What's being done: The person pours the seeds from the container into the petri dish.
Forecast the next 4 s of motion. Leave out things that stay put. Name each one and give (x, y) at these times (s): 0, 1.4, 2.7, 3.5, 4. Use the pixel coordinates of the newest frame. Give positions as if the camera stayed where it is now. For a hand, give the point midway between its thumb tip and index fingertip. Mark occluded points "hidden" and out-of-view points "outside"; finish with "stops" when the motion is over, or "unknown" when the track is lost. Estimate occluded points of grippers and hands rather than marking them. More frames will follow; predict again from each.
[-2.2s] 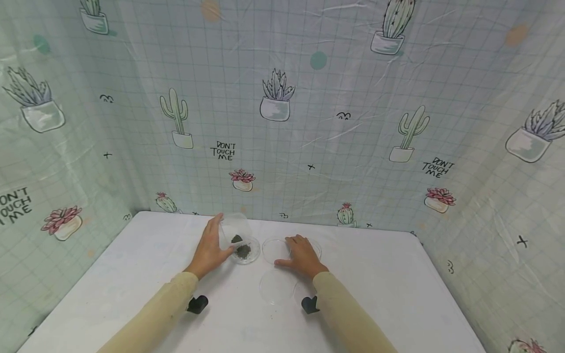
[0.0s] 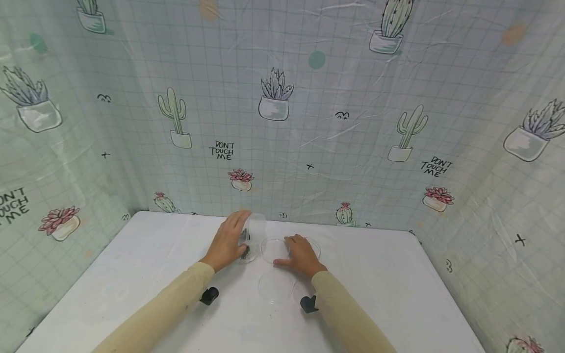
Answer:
translucent plastic seed container: (253, 230) (263, 232) (270, 236) (273, 238) (274, 238)
left hand: (246, 230) (256, 230) (266, 232) (271, 236) (272, 237)

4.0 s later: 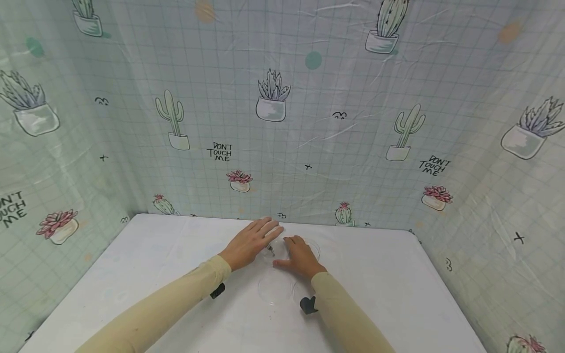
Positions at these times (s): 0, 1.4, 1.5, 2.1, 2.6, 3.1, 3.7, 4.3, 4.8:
translucent plastic seed container: (273, 239) (274, 240) (274, 240) (272, 237) (268, 235) (265, 234) (262, 233) (254, 229) (248, 228)

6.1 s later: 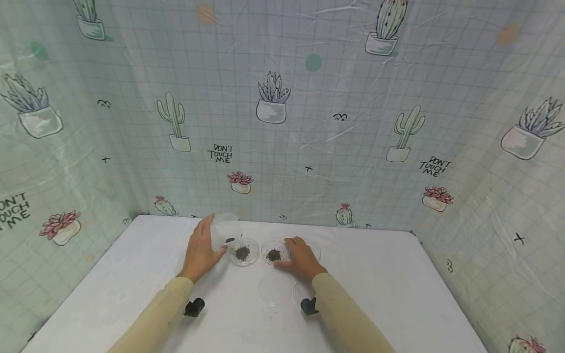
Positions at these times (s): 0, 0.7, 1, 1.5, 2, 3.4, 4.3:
translucent plastic seed container: (226, 230) (217, 234) (214, 236) (212, 240) stops
left hand: (217, 231) (208, 234) (204, 236) (201, 240) (206, 238) (236, 249) (250, 263)

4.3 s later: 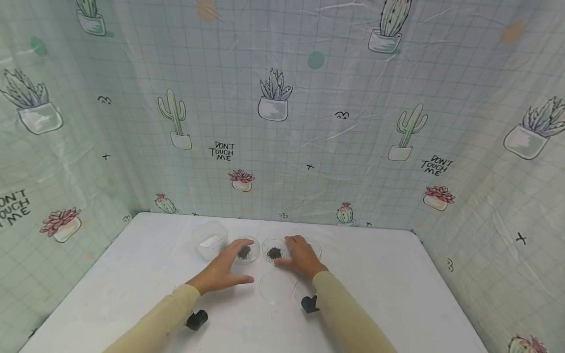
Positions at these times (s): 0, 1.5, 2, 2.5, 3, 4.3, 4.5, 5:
clear round petri dish lid: (276, 286) (276, 286) (276, 286) (277, 287) (276, 287) (267, 261) (269, 259) (273, 252)
left hand: (251, 261) (273, 289) (275, 291) (273, 294) (273, 294) (270, 262) (272, 260) (275, 255)

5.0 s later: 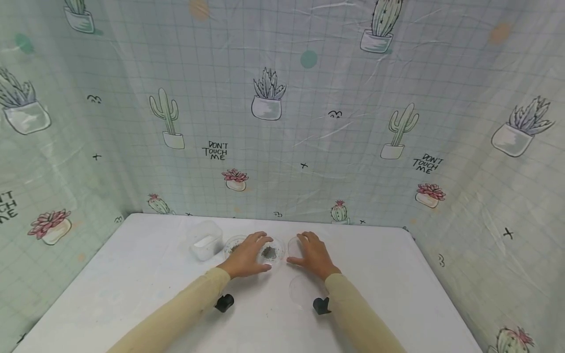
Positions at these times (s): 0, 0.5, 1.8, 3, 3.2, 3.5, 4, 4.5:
left hand: (270, 255) (273, 252) (274, 250) (259, 243) (254, 242) (245, 241) (231, 237) (219, 235)
right hand: (291, 248) (298, 249) stops

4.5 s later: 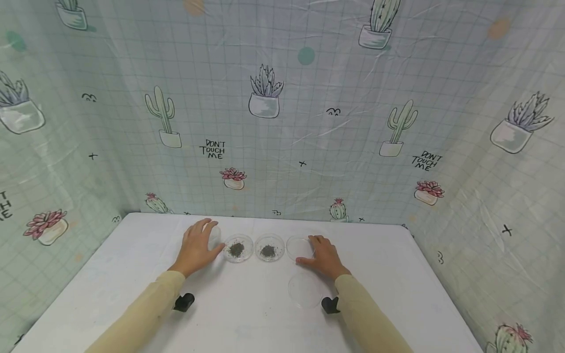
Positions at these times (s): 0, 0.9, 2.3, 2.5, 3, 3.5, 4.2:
translucent plastic seed container: (204, 239) (204, 238) (208, 232) (211, 230) (224, 228) (237, 226) (251, 226)
left hand: (217, 234) (201, 233) (201, 230) (204, 229) (217, 227) (232, 227) (246, 226)

